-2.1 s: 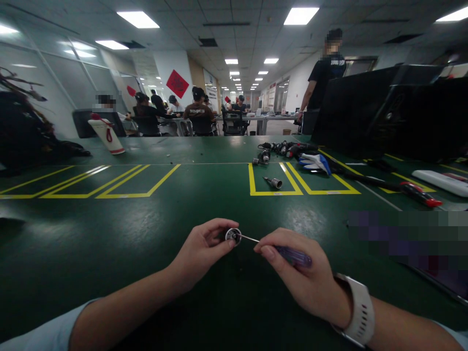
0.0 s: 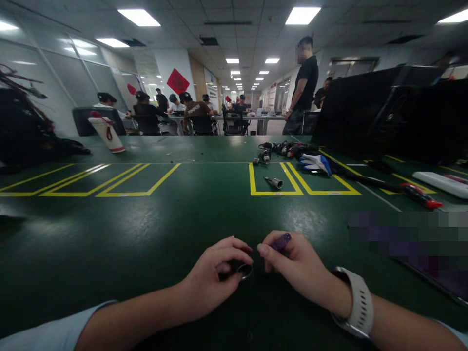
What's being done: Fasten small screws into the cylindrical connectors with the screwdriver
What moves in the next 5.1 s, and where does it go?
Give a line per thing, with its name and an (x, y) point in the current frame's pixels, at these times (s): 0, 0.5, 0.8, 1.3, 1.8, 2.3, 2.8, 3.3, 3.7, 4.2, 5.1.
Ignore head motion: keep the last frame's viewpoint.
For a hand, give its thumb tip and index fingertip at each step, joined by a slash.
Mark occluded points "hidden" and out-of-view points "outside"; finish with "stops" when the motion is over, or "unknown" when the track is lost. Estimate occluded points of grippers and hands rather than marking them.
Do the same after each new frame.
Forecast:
purple-handled screwdriver: (276, 245) (237, 290) (227, 270) (279, 226) (276, 227) (273, 217) (264, 230) (255, 245) (254, 249) (255, 252) (258, 235)
cylindrical metal connector: (244, 270) (221, 225) (204, 201) (216, 218) (216, 219) (224, 216) (231, 216) (230, 217) (231, 218) (230, 218) (215, 198)
left hand: (241, 277)/(256, 269) (225, 228)/(226, 217) (211, 209)/(207, 195) (217, 225)/(222, 211) (217, 227)/(221, 212) (226, 223)/(227, 206) (232, 223)/(232, 206) (234, 221)/(231, 207) (236, 219)/(233, 209) (236, 221)/(233, 211) (224, 205)/(217, 190)
right hand: (259, 247)/(261, 261) (247, 347)/(242, 334) (241, 301)/(235, 300) (266, 217)/(267, 239) (259, 226)/(265, 248) (269, 208)/(264, 220) (252, 229)/(244, 232) (245, 244)/(237, 244) (245, 248)/(236, 248) (245, 250)/(236, 250) (247, 233)/(237, 232)

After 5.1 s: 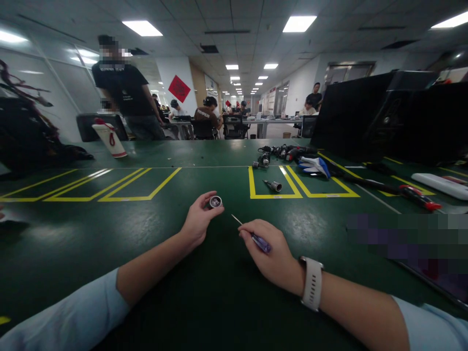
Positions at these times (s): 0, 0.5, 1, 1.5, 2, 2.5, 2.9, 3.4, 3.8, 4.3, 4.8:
purple-handled screwdriver: (255, 238) (259, 204) (259, 212) (252, 219) (248, 222) (243, 213) (243, 214) (253, 217) (244, 215) stops
cylindrical metal connector: (214, 202) (211, 187) (224, 203) (226, 212) stops
left hand: (223, 209)/(217, 194) (217, 191)/(214, 185) (234, 211)/(229, 202) (235, 215)/(230, 215) stops
right hand: (245, 235)/(235, 235) (253, 199)/(247, 203) (250, 208)/(247, 208) (242, 217)/(239, 221) (240, 221)/(236, 222) (245, 212)/(241, 216) (246, 213)/(242, 217) (243, 216)/(239, 220) (247, 213)/(243, 214) stops

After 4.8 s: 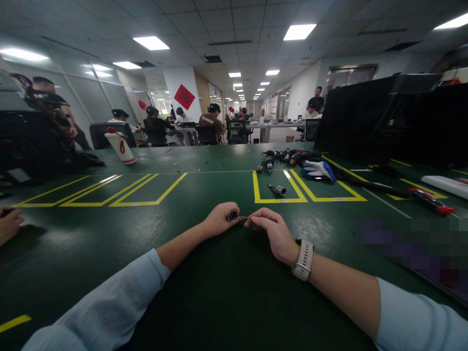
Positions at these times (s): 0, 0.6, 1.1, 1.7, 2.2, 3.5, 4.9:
purple-handled screwdriver: (250, 218) (249, 218) (257, 225) (259, 225) (251, 220) (258, 225) (250, 221)

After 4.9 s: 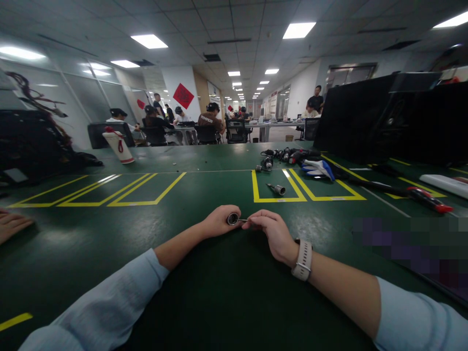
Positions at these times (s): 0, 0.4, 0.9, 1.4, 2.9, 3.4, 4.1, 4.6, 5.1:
purple-handled screwdriver: (249, 220) (249, 219) (250, 218) (249, 219) (249, 220) (289, 178) (280, 187) (264, 207) (259, 261)
cylindrical metal connector: (232, 219) (231, 217) (231, 215) (233, 216) (242, 217) (283, 175) (285, 183) (286, 189) (286, 189)
cylindrical metal connector: (277, 189) (277, 189) (277, 189) (277, 189) (277, 189) (277, 189) (275, 188) (257, 206) (245, 266)
left hand: (242, 225)/(237, 223) (243, 223)/(237, 222) (242, 222)/(237, 221) (244, 223)/(238, 221) (250, 220)/(256, 215) (237, 201)/(237, 190) (243, 205)/(242, 195) (254, 239)/(256, 212) (244, 278)/(254, 259)
right hand: (252, 218)/(248, 221) (254, 216)/(251, 218) (255, 214)/(252, 216) (254, 217)/(250, 217) (246, 230)/(238, 224) (286, 182)/(285, 177) (276, 189)/(279, 186) (263, 212)/(261, 207) (256, 275)/(248, 264)

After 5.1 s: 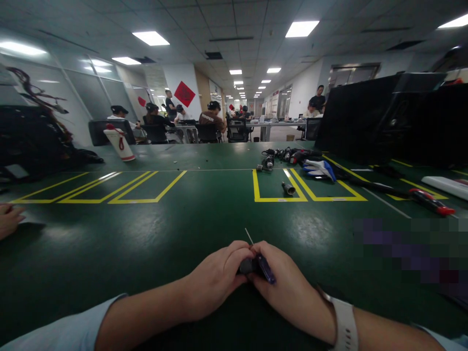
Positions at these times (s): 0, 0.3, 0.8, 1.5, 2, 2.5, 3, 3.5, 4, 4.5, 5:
purple-handled screwdriver: (260, 260) (262, 257) (260, 258) (283, 240) (281, 235) (288, 240) (273, 268) (273, 271) (282, 246) (278, 245) (279, 257)
cylindrical metal connector: (246, 265) (248, 262) (247, 252) (236, 233) (242, 243) (241, 240) (240, 243) (239, 245) (239, 242) (241, 239) (242, 239)
left hand: (245, 277)/(256, 259) (236, 275)/(259, 258) (237, 266)/(252, 263) (236, 243)/(239, 224) (243, 256)/(247, 233) (242, 249)/(243, 230) (242, 247)/(240, 235) (242, 242)/(238, 236) (242, 239)/(238, 234) (243, 242)/(243, 230) (244, 241)/(246, 228)
right hand: (257, 275)/(249, 264) (255, 274)/(248, 257) (257, 269)/(248, 256) (268, 232)/(270, 253) (270, 224)/(269, 243) (274, 233)/(270, 249) (258, 266)/(253, 273) (256, 267)/(252, 274) (265, 241)/(268, 263) (260, 242)/(264, 263) (266, 253)/(261, 262)

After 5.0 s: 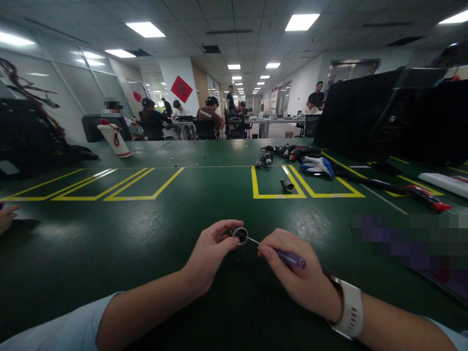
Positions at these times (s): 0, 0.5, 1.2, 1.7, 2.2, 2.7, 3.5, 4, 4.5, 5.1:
purple-handled screwdriver: (279, 253) (274, 273) (278, 242) (270, 248) (288, 239) (267, 245) (271, 252) (276, 257) (272, 266) (272, 248)
cylindrical metal connector: (240, 235) (238, 242) (232, 229) (234, 231) (235, 231) (233, 229) (235, 229) (239, 235) (237, 240) (214, 204)
left hand: (242, 238)/(244, 224) (243, 238)/(244, 229) (237, 233)/(237, 219) (239, 233)/(237, 220) (239, 234)/(238, 221) (239, 231)/(236, 220) (239, 231)/(237, 219) (241, 237)/(243, 224) (240, 237)/(245, 227) (222, 211)/(217, 193)
right hand: (265, 250)/(259, 258) (257, 270)/(251, 272) (263, 235)/(262, 253) (254, 245)/(257, 263) (273, 233)/(268, 247) (253, 244)/(249, 254) (258, 249)/(258, 265) (260, 255)/(252, 258) (257, 265)/(248, 267) (260, 246)/(252, 247)

